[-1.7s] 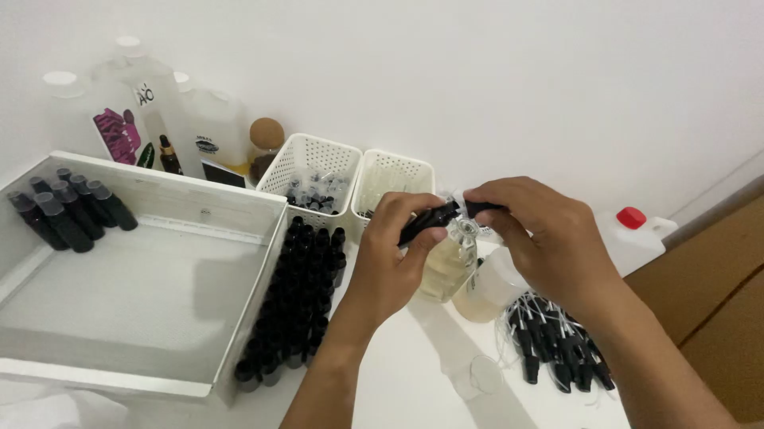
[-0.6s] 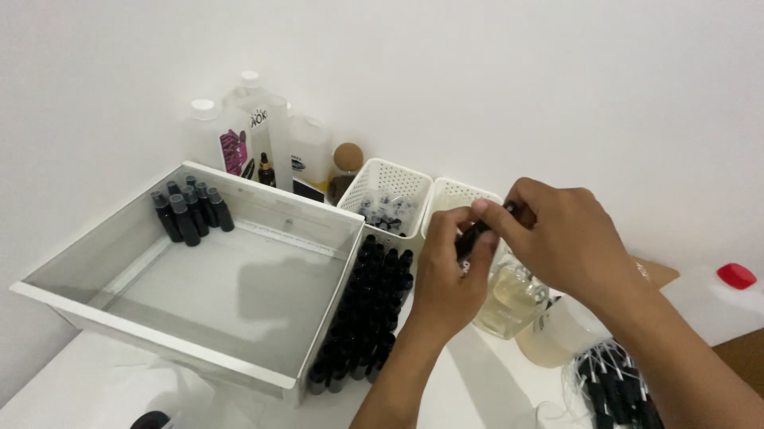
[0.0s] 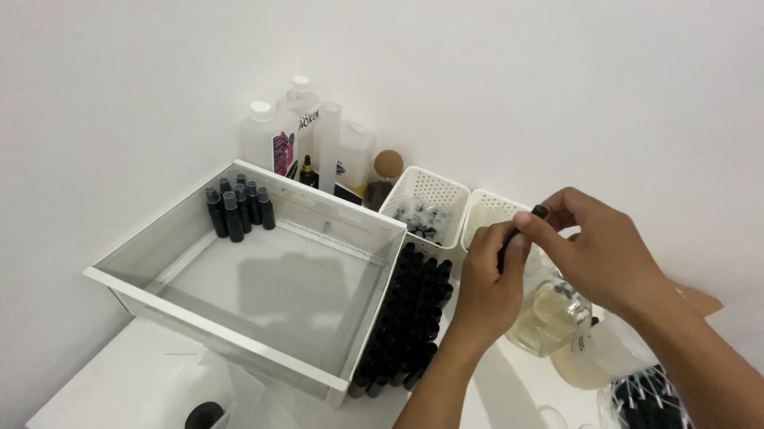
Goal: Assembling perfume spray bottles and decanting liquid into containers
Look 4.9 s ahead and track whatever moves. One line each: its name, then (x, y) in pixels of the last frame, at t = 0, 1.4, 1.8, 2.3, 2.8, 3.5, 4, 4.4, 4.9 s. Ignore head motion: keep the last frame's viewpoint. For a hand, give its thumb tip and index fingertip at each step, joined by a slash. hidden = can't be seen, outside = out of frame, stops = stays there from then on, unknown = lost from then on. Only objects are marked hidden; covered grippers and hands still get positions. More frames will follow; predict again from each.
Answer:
small black spray bottle: (516, 236) (574, 254) (577, 244) (652, 244) (657, 236) (611, 247) (599, 250) (615, 251) (604, 245)
small clear plastic cap: hidden hidden hidden hidden hidden (572, 172) (648, 212) (683, 223) (666, 222)
left hand: (516, 236)/(530, 229) (564, 273)/(561, 246) (542, 246)/(514, 214) (423, 209)/(418, 201) (408, 220)/(407, 215) (527, 167)/(517, 157) (576, 197)/(564, 186) (599, 182)/(612, 216) (581, 183)/(570, 200)
right hand: (520, 216)/(537, 233) (570, 249)/(547, 237) (577, 273)/(562, 254) (642, 273)/(627, 265) (647, 274)/(619, 256) (601, 277)/(573, 261) (578, 278)/(553, 262) (590, 274)/(597, 273) (620, 276)/(616, 268)

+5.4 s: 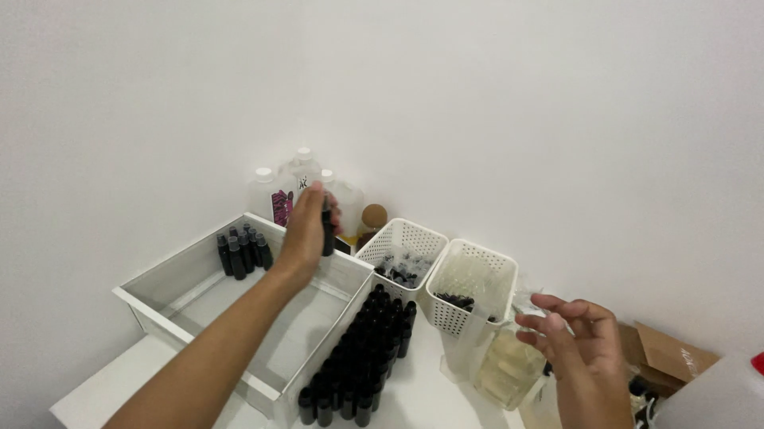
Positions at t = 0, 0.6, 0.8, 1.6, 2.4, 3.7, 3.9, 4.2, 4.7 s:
small black spray bottle: (326, 226) hidden hidden hidden (254, 264) stops
small clear plastic cap: (323, 203) hidden hidden hidden (251, 249) stops
glass bottle of pale yellow liquid: (510, 366) (510, 366) (510, 366) (510, 366) (510, 366) (491, 394) (492, 397) (525, 386) (526, 398)
left hand: (314, 185)/(335, 204) (253, 249)/(261, 246) (254, 251)/(260, 248) (253, 245)/(255, 232) (463, 389)/(450, 354) (448, 391)/(451, 368) (452, 394)/(450, 367) (452, 395)/(451, 354) (449, 393)/(451, 362)
right hand: (556, 319)/(562, 313) (574, 330)/(582, 322) (582, 330)/(589, 322) (608, 338)/(614, 325) (564, 352)/(559, 346) (467, 411)/(531, 378) (471, 410)/(520, 373) (501, 401)/(576, 361) (499, 402)/(522, 329)

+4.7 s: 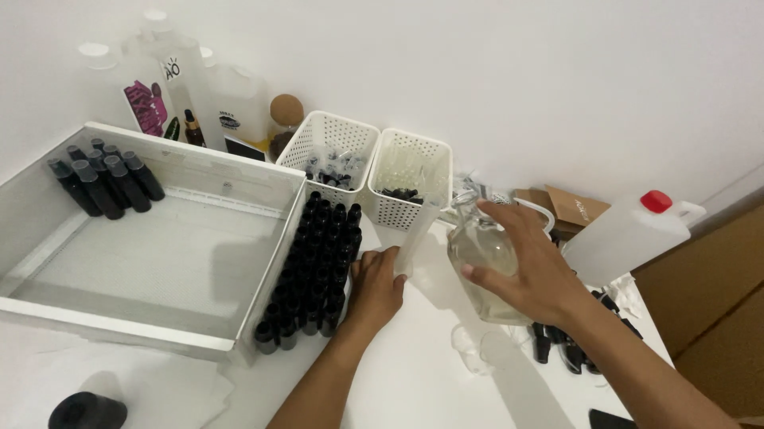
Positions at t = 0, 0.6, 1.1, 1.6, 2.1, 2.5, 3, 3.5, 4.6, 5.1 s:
glass bottle of pale yellow liquid: (492, 265) (490, 256) (496, 254) stops
right hand: (465, 274)/(479, 202) (466, 264)/(462, 202) (467, 258)/(462, 200) (470, 259)/(464, 202) (473, 259)/(461, 195) stops

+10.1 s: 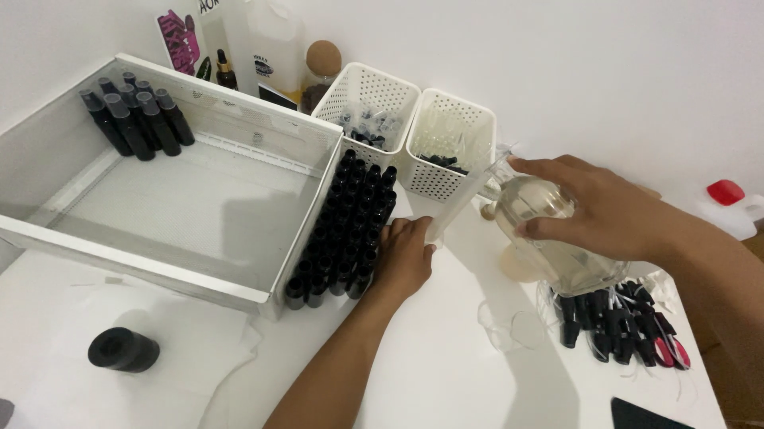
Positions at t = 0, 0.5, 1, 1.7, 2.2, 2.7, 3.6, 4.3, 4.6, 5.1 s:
glass bottle of pale yellow liquid: (553, 231) (552, 230) (552, 230) (553, 229) (555, 229) (553, 229) (487, 227) (494, 223) stops
translucent squeeze wash bottle with bent spout: (523, 260) (523, 260) (523, 260) (523, 260) (523, 260) (523, 260) (523, 260) (523, 260) (553, 245) (560, 254)
right hand: (524, 229)/(512, 162) (521, 227)/(511, 160) (522, 227)/(512, 160) (523, 227)/(511, 160) (523, 228)/(511, 160) (521, 229)/(512, 160) (481, 243)/(518, 196) (570, 228)/(579, 217) (548, 273)/(605, 241) (533, 274)/(582, 247)

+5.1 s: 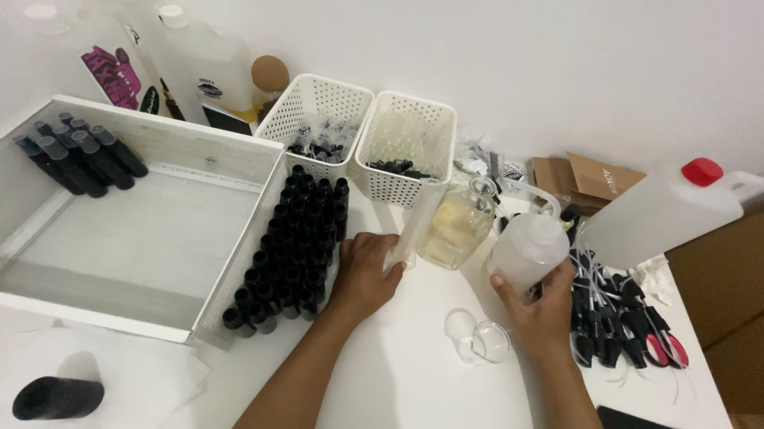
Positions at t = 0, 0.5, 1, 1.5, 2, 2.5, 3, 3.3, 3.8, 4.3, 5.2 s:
translucent squeeze wash bottle with bent spout: (526, 255) (528, 272) (526, 274) (524, 276) (530, 275) (532, 276) (531, 277) (530, 278) (530, 278) (521, 277) (518, 247)
left hand: (400, 266)/(397, 242) (400, 265)/(398, 243) (408, 270)/(401, 247) (408, 270)/(400, 248) (408, 270)/(400, 247) (407, 270)/(401, 248) (407, 270)/(399, 248) (407, 270)/(401, 247) (408, 270)/(400, 248) (408, 270)/(401, 248) (388, 262)/(393, 226)
right hand: (498, 280)/(551, 246) (512, 306)/(563, 257) (514, 306)/(562, 260) (513, 306)/(560, 262) (518, 306)/(570, 263) (521, 306)/(570, 263) (520, 305)/(568, 264) (519, 306)/(568, 264) (519, 306)/(567, 264) (512, 307)/(559, 263) (497, 272)/(543, 243)

